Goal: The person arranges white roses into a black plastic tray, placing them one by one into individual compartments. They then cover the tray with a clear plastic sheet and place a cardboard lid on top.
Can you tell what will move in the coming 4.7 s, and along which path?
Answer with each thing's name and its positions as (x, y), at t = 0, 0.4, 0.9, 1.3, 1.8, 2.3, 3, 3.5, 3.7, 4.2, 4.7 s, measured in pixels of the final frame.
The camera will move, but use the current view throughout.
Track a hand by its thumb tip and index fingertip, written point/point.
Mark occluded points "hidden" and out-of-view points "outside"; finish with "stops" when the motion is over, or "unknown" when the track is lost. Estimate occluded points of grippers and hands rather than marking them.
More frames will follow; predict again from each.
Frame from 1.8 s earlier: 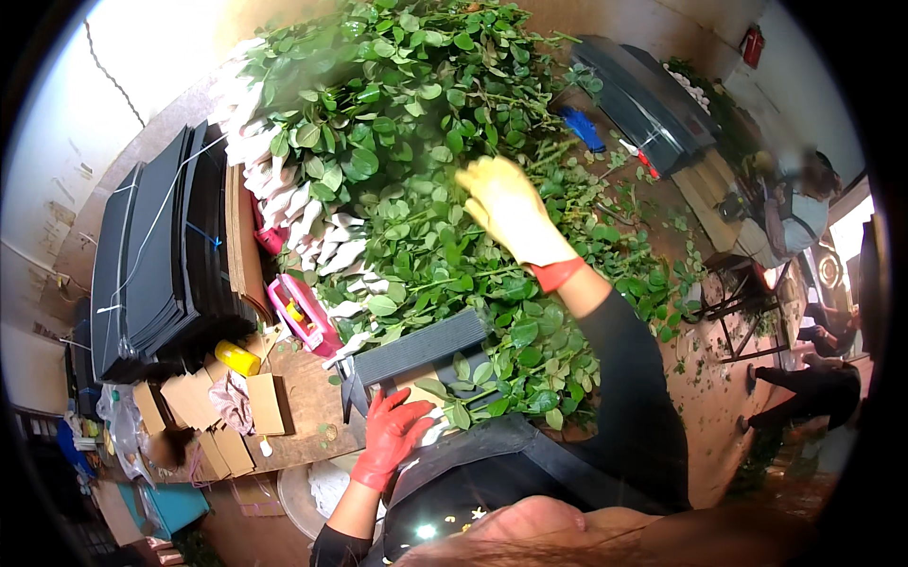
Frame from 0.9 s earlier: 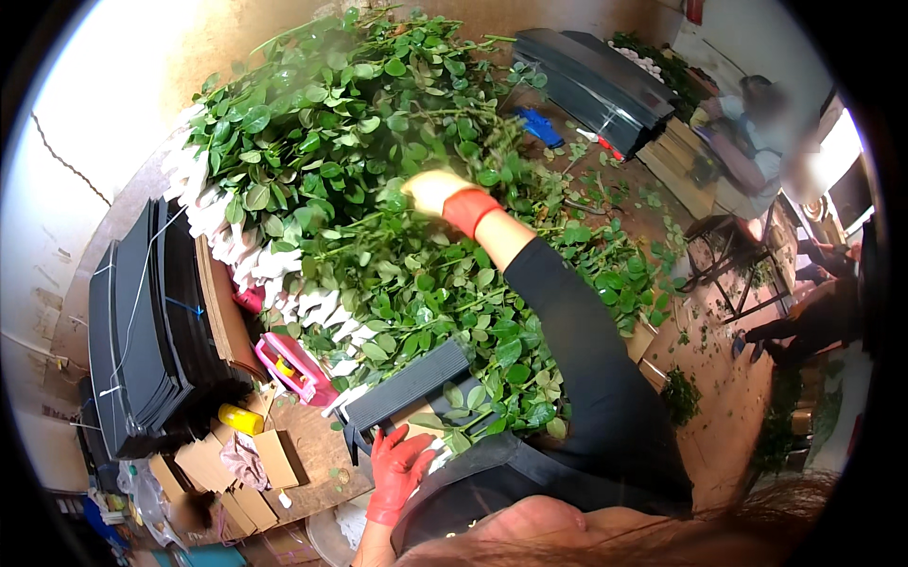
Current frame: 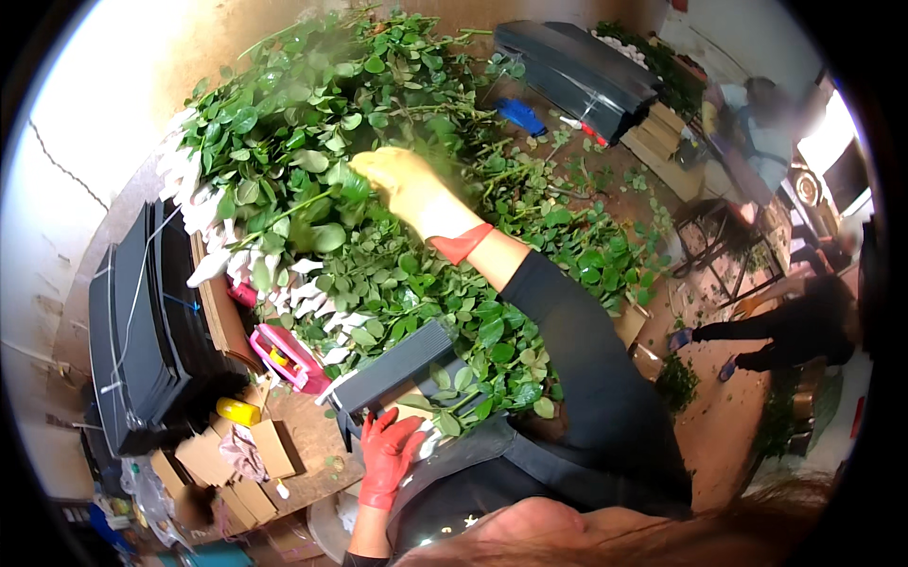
leafy long-stemmed rose: (340, 186) (348, 236) (313, 319) (482, 200) (500, 346) (498, 356) hidden hidden hidden hidden hidden
leafy long-stemmed rose: hidden hidden hidden hidden hidden (407, 244) (464, 349) (490, 353) (486, 362) hidden hidden
leafy long-stemmed rose: hidden hidden hidden hidden hidden hidden hidden hidden (460, 284) (408, 232) (404, 243)
left hand: (426, 434)/(422, 419) (428, 430)/(424, 417) (424, 432)/(422, 417) (428, 426)/(424, 412) (430, 429)/(402, 394) (427, 423)/(422, 407) (417, 416)/(396, 393) (421, 416)/(401, 392) (417, 418)/(398, 395) (419, 418)/(403, 393) (411, 422)/(395, 399)
right hand: (374, 176)/(351, 167) (376, 212)/(354, 214) (335, 293)/(314, 298) (521, 188)/(488, 178) (540, 324)/(522, 324) (408, 231)/(405, 221) (509, 313)/(466, 316) (502, 352)/(493, 340) (500, 297)/(491, 288) (462, 213)/(458, 210) (422, 224)/(423, 217)

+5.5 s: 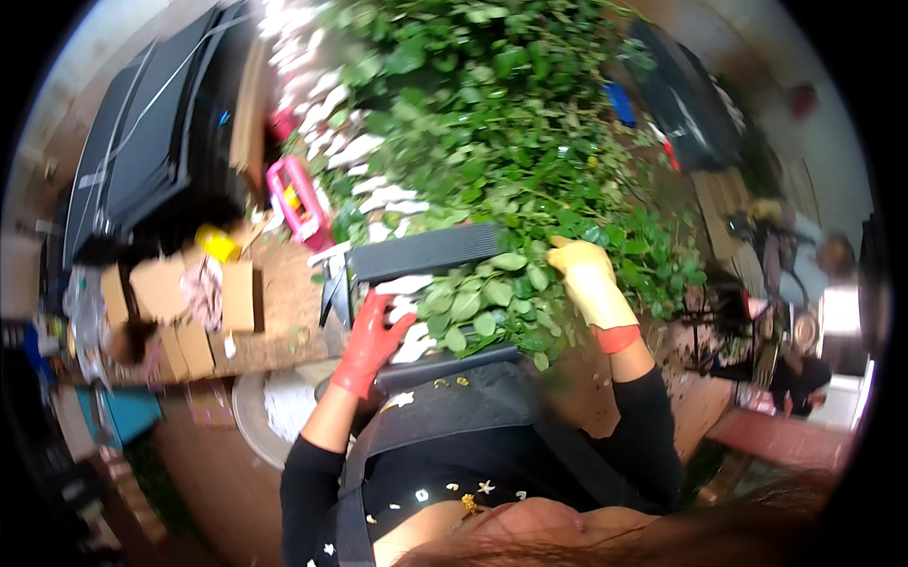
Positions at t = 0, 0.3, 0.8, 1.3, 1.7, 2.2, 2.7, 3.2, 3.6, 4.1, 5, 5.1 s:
leafy long-stemmed rose: (539, 241) (536, 256) (522, 263) (519, 265) (513, 265) (511, 272) (513, 279) (505, 282) stops
bunch of white bud sleeves: hidden hidden hidden hidden (367, 312) (334, 313) (349, 333) (362, 347) (380, 353) (337, 371) hidden hidden
left hand: (415, 318)/(402, 293) (416, 317)/(402, 293) (420, 315)/(407, 287) (399, 298)/(392, 284) (375, 304)/(366, 303) (335, 307)/(341, 309) (345, 314)/(351, 314) (356, 328)/(358, 330) (396, 355)/(385, 353) (332, 376)/(325, 375) (420, 361)/(399, 302) (421, 358)/(403, 303)
right hand: (561, 262)/(552, 256) (608, 249)/(586, 231) (558, 265)/(542, 235) (439, 283)/(457, 281) (438, 285)/(456, 281) (439, 293)/(455, 286) (435, 304)/(451, 287) (446, 323)/(443, 283) (433, 349)/(434, 335) (449, 347)/(439, 340) (432, 341)/(438, 329) (432, 340)/(438, 330)

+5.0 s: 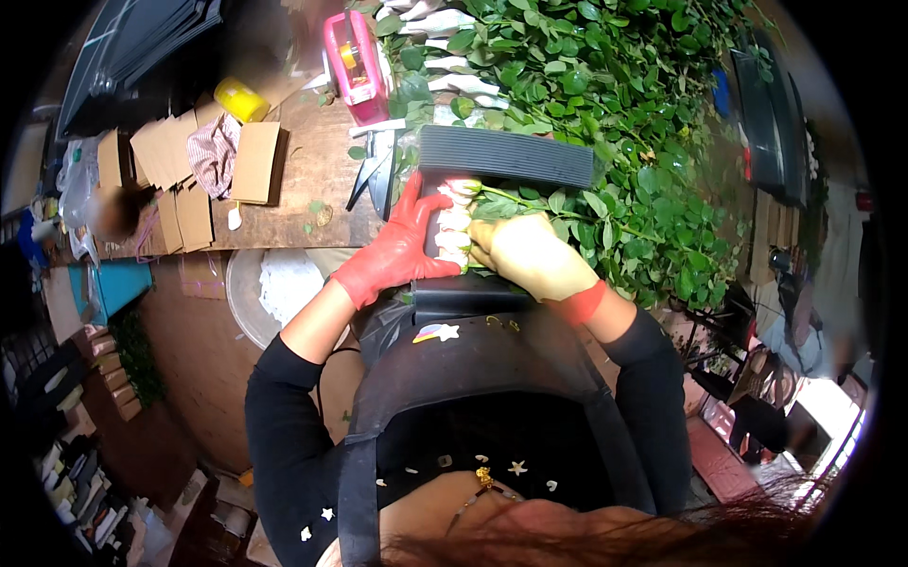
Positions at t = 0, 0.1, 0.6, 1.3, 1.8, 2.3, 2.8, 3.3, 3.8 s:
black corrugated wrapping sheet: (502, 179) (502, 179) (502, 179) (502, 179) (502, 179) (502, 179) (491, 299) (510, 252) (490, 228)
leafy long-stemmed rose: (567, 214) (567, 214) (567, 214) (568, 210) (569, 210) (561, 203) (586, 222) hidden hidden
left hand: (455, 273)/(450, 201) (457, 270)/(454, 203) (462, 252)/(453, 207) (458, 231)/(425, 182) (449, 208)/(429, 191) (451, 201)/(425, 160) (453, 191)/(441, 163) (447, 196)/(445, 170) (409, 211)/(417, 194)
right hand: (478, 255)/(488, 244) (477, 253)/(486, 245) (485, 234)/(486, 228) (482, 208)/(491, 209) (494, 205)/(470, 186) (481, 206)/(448, 185) (543, 342)/(554, 336) (554, 273)/(534, 265) (501, 236)/(513, 218)

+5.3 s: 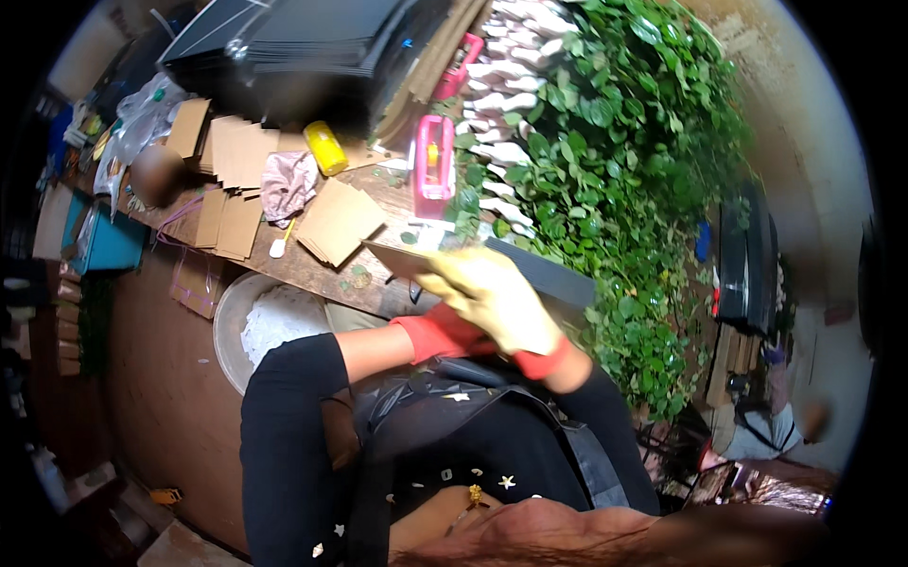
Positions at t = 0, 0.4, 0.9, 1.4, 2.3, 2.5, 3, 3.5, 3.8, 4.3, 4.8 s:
black corrugated wrapping sheet: (532, 291) (524, 308) (529, 294) stops
brown cardboard rectangle: (407, 261) (491, 326) (490, 327) (490, 322) (494, 309) stops
leafy long-stemmed rose: hidden hidden hidden (625, 184) (565, 381) (566, 372) stops
leafy long-stemmed rose: hidden hidden hidden hidden hidden hidden (661, 54) (639, 33) (648, 62) (636, 41) (644, 53)
left hand: (498, 342)/(520, 320) (471, 327)/(492, 309) (469, 344)/(487, 330) (464, 341)/(481, 330) (458, 360)/(478, 345) (462, 361)/(475, 346) (432, 348)/(454, 343) (415, 337)/(427, 318) (425, 335)/(434, 317) (447, 330)/(457, 314) (449, 340)/(463, 326)
right hand: (430, 283)/(426, 260) (504, 321)/(508, 337) (543, 298)/(542, 308) (637, 209)/(641, 199) (599, 374)/(602, 361) (597, 303)/(601, 296) (628, 170)/(629, 171) (650, 42)/(649, 42) (648, 88)/(642, 81) (670, 23)/(672, 10) (654, 44)/(658, 35)

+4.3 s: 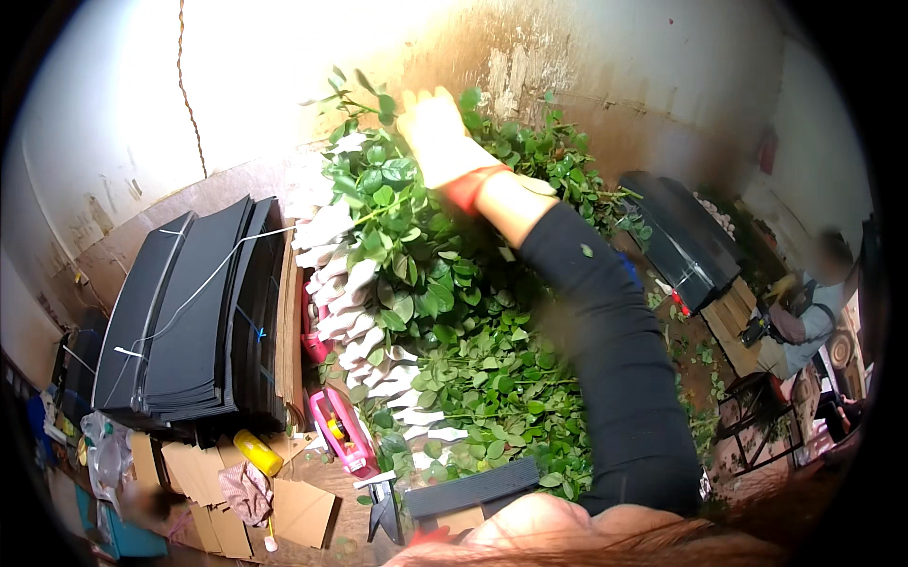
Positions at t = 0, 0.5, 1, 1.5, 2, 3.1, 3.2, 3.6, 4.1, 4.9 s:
leafy long-stemmed rose: (411, 191) (425, 198) (435, 342) (468, 396) (468, 396) hidden hidden hidden hidden hidden
leafy long-stemmed rose: hidden hidden hidden (420, 173) (413, 183) (490, 370) (500, 363) (532, 379) (498, 366) (541, 395)
left hand: (460, 530)/(460, 512) (463, 540)/(467, 522) (444, 564)/(453, 548) unknown
right hand: (424, 142)/(417, 126) (429, 175)/(427, 162) (460, 336)/(459, 336) (441, 151)/(436, 128) (460, 174)/(446, 162) (516, 369)/(513, 362) (523, 354)/(521, 349) (549, 380)/(552, 378) (511, 344)/(507, 348) (589, 387)/(569, 371)

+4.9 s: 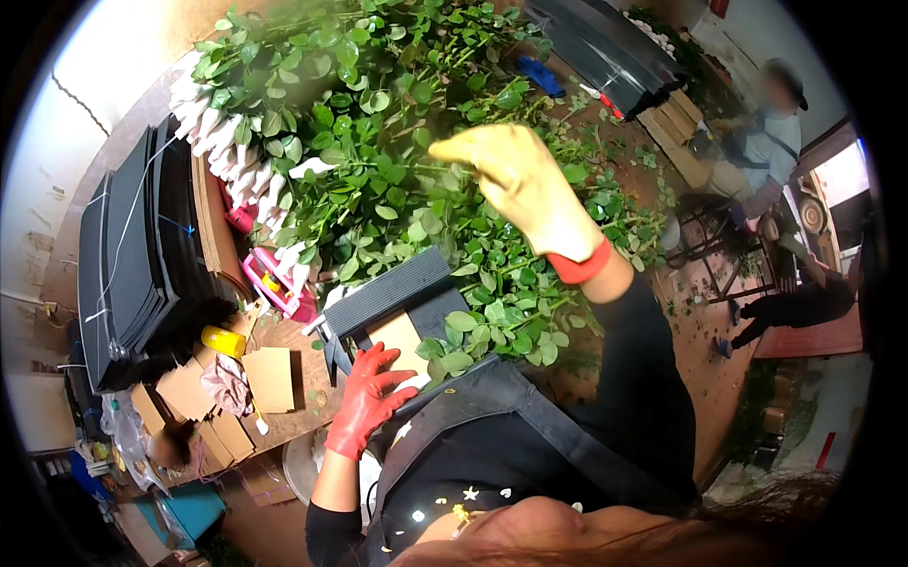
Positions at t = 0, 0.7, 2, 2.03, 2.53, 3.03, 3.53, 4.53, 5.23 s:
leafy long-stemmed rose: (418, 177) (438, 214) (500, 313) (500, 313) (500, 313) (500, 313) (500, 313) (500, 313) hidden
leafy long-stemmed rose: hidden hidden (427, 221) (423, 215) (435, 243) hidden hidden hidden hidden
leafy long-stemmed rose: hidden hidden hidden hidden (405, 202) (424, 195) (399, 169) (445, 206) (490, 305)
left hand: (417, 397)/(414, 375) (417, 396)/(412, 371) (425, 396)/(414, 359) (424, 396)/(413, 359) (424, 397)/(412, 360) (421, 396)/(412, 361) (422, 395)/(411, 358) (406, 375)/(401, 362) (410, 376)/(403, 345)
right hand: (477, 164)/(440, 147) (480, 206)/(441, 194) (450, 208)/(456, 209) (450, 202)/(454, 202) (490, 247)/(482, 237) (438, 196)/(444, 186) (455, 153)/(425, 136) (487, 193)/(469, 186) (515, 265)/(494, 243)

